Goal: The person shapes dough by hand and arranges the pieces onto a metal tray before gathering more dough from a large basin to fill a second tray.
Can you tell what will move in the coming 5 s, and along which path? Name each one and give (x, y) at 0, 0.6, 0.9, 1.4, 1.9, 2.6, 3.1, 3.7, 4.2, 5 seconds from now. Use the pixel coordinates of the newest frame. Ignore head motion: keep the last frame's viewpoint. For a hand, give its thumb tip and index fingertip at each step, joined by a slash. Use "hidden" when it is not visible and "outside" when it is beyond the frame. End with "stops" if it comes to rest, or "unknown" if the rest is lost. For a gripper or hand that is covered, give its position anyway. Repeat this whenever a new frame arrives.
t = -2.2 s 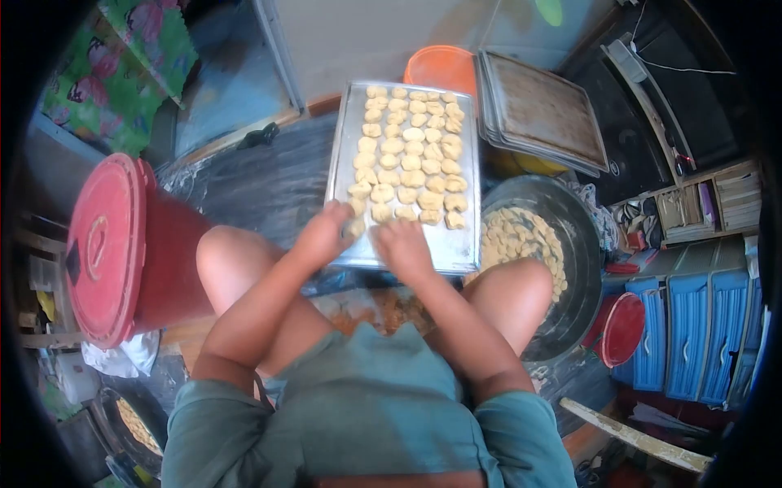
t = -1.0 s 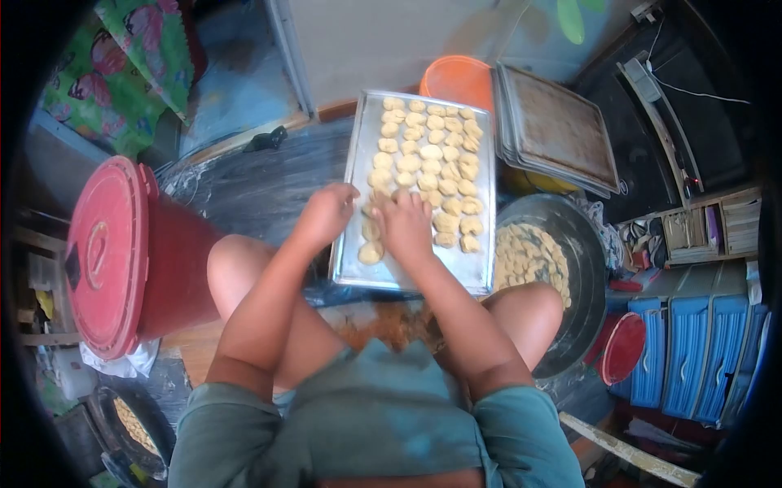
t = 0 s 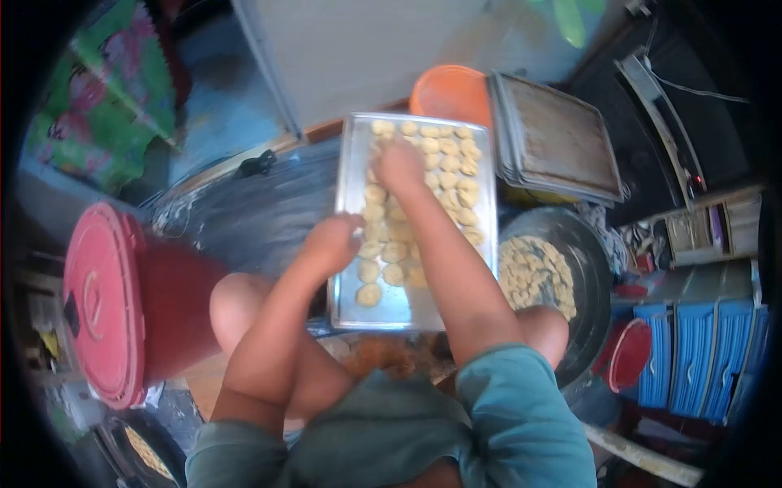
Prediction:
small handful of dough pieces: hidden hidden hidden hidden hidden (424, 309) (452, 311) (466, 311) (472, 312) (473, 307)
left hand: (359, 240)/(362, 227) (482, 285)/(505, 257) (539, 293)/(556, 274) (534, 289)/(544, 272) (548, 349)/(551, 340) (404, 312)/(402, 297) (419, 316)/(427, 305) (437, 312)/(451, 299) (433, 313)/(447, 303) (447, 315)/(458, 306)
right hand: (374, 160)/(377, 148) (560, 275)/(567, 265) (519, 345)/(534, 353) (529, 310)/(537, 312) (534, 353)/(537, 346) (429, 326)/(429, 305) (449, 320)/(451, 299) (473, 316)/(471, 307) (480, 310)/(474, 302) (477, 302)/(479, 276)

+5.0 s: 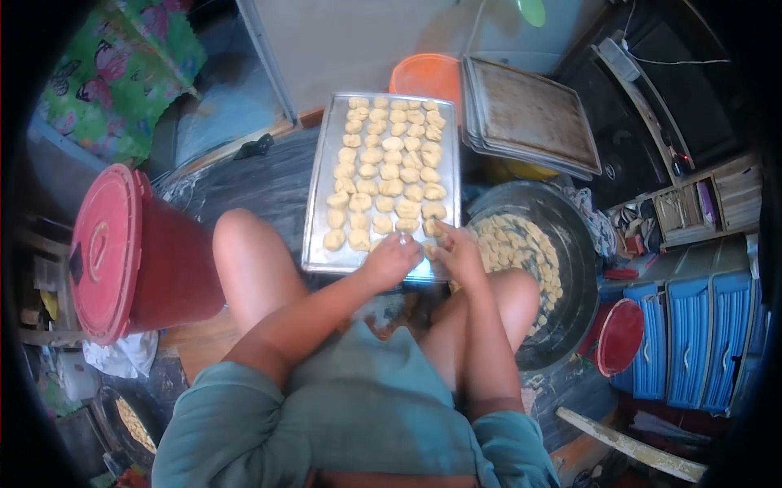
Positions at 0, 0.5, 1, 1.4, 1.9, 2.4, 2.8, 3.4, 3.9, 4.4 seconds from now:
left hand: (409, 262)/(419, 255) (376, 231)/(380, 226) (380, 214)/(386, 205) (386, 215)/(391, 204) (391, 199)/(399, 175) (237, 122)/(226, 117) (294, 123)/(284, 110) (311, 124)/(297, 109) (338, 136)/(326, 118) (340, 138)/(329, 118)
right hand: (437, 250)/(438, 225) (437, 209)/(442, 187) (433, 169)/(438, 156) (434, 123)/(442, 112) (520, 166)/(536, 142) (404, 174)/(422, 153) (494, 133)/(514, 158) (504, 139)/(514, 149) (476, 137)/(505, 130) (533, 155)/(551, 135)

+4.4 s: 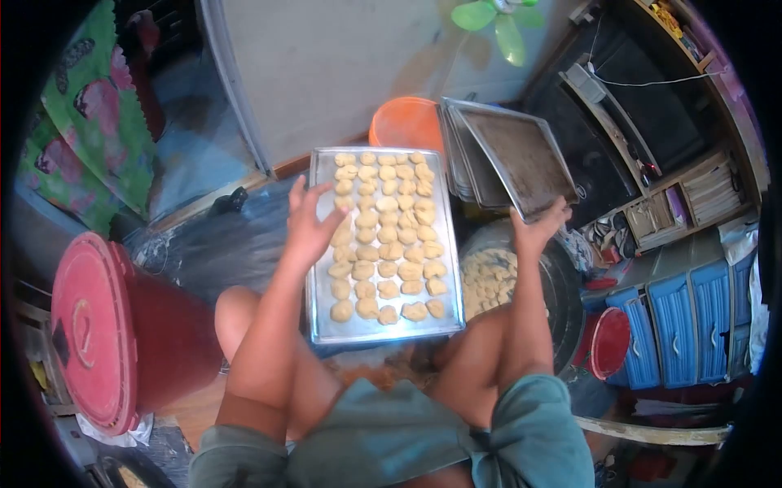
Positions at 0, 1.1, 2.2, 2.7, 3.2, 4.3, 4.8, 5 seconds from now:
stained metal baking tray: (519, 161) (391, 215) (406, 247) (403, 213) stops
left hand: (344, 210)/(327, 186) (306, 211)/(315, 212) (388, 181)/(366, 148) (378, 219)/(364, 191) (479, 272)/(472, 267) (489, 268)/(477, 262) (483, 291)/(473, 277) (473, 297)/(459, 284)
right hand: (527, 206)/(545, 187) (483, 289)/(477, 268) (435, 155)/(464, 124) (502, 218)/(504, 198) (476, 335)/(461, 343) (493, 254)/(504, 254) (503, 295)/(517, 297) (477, 317)/(483, 304)

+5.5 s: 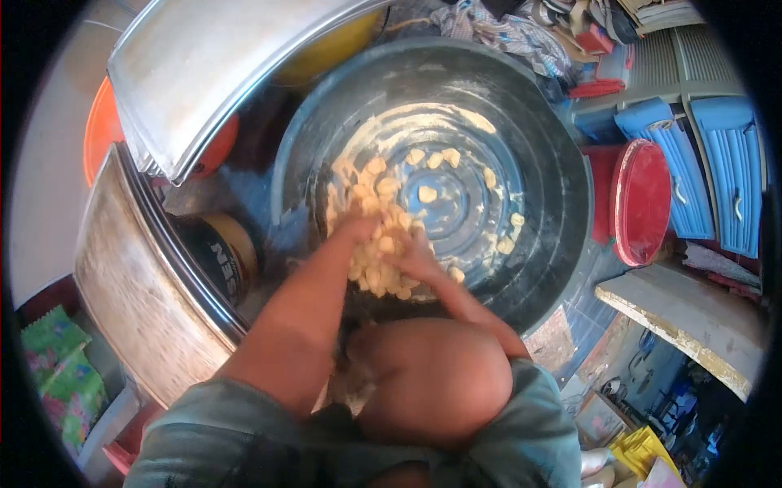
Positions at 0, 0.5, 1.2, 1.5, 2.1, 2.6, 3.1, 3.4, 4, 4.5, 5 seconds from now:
large handful of dough pieces: hidden hidden hidden hidden (398, 284) (396, 289) (468, 237) (205, 385) (141, 357) (133, 351) (133, 351)
left hand: (380, 204)/(361, 199) (383, 205)/(352, 204) (399, 210)/(378, 204) (394, 219)/(368, 206) (411, 250)/(376, 237) (408, 295)/(388, 248) (489, 269)/(470, 177) (229, 445)/(124, 257) (118, 360)/(116, 332) (85, 312)/(94, 299) (94, 318)/(95, 305)
right hand: (388, 246)/(402, 226) (418, 224)/(390, 244) (400, 267)/(398, 230) (423, 250)/(431, 246) (427, 261)/(417, 275) (406, 266)/(397, 264) (479, 215)/(463, 206) (162, 377)/(190, 288) (123, 341)/(106, 281) (100, 298)/(100, 274) (103, 308)/(97, 284)

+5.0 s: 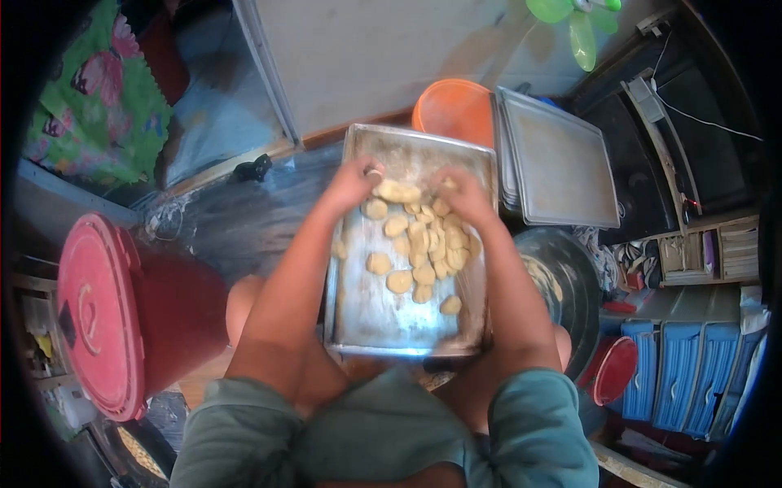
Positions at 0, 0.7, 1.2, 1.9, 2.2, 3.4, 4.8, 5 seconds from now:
left hand: (382, 180)/(382, 174) (397, 166)/(398, 167) (402, 164)/(403, 158) (371, 151)/(378, 135) (375, 146)/(379, 135) (426, 151)/(433, 138) (356, 220)/(357, 200) (340, 245)/(344, 228)
right hand: (431, 198)/(430, 181) (422, 179)/(421, 159) (417, 141)/(417, 136) (403, 149)/(403, 138) (404, 144)/(408, 133) (455, 193)/(451, 182) (408, 153)/(400, 131) (409, 156)/(403, 137)

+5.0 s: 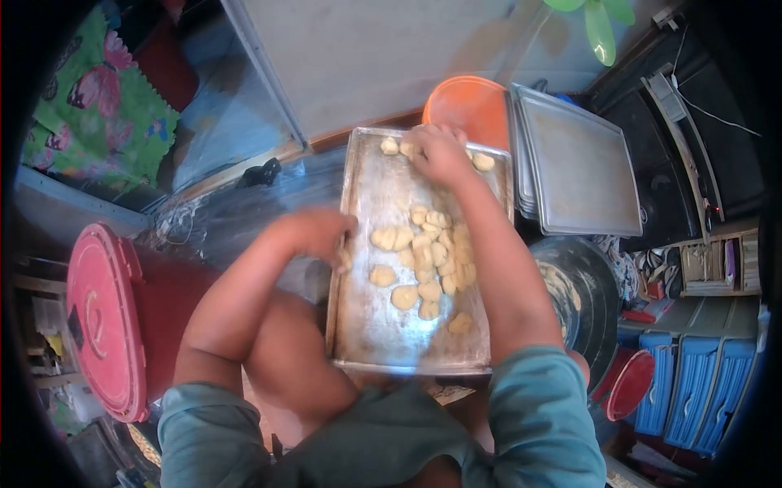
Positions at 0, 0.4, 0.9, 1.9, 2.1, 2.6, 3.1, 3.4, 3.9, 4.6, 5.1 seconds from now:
pale dough piece: (343, 259) (388, 178) (389, 173) (390, 165) stops
pale dough piece: hidden hidden (465, 234) (474, 224) (481, 184) stops
pale dough piece: (381, 238) (381, 238) (381, 238) (381, 238) (388, 240) (386, 189) hidden hidden hidden (387, 188) (387, 188)
pale dough piece: (402, 238) (402, 238) (402, 238) (402, 238) (402, 238) (406, 222) (414, 188) stops
pale dough piece: hidden hidden hidden (432, 230) (432, 230) (432, 226) (431, 223) (435, 192) stops
left hand: (341, 258)/(346, 239) (381, 185)/(380, 171) (407, 178)/(413, 165) (412, 208)/(414, 195) (388, 252)/(395, 229) (384, 203)/(383, 180) (385, 202)/(393, 182) (401, 204)/(410, 184) (424, 200)/(429, 195) (404, 240)/(413, 225) (377, 283)/(382, 263)
right hand: (416, 160)/(409, 140) (409, 180)/(412, 163) (443, 173)/(446, 160) (470, 217)/(475, 206) (479, 188)/(487, 176) (402, 228)/(402, 213) (431, 222)/(431, 212) (451, 207)/(449, 198) (462, 202)/(469, 190) (487, 212)/(487, 200) (412, 217)/(407, 204)

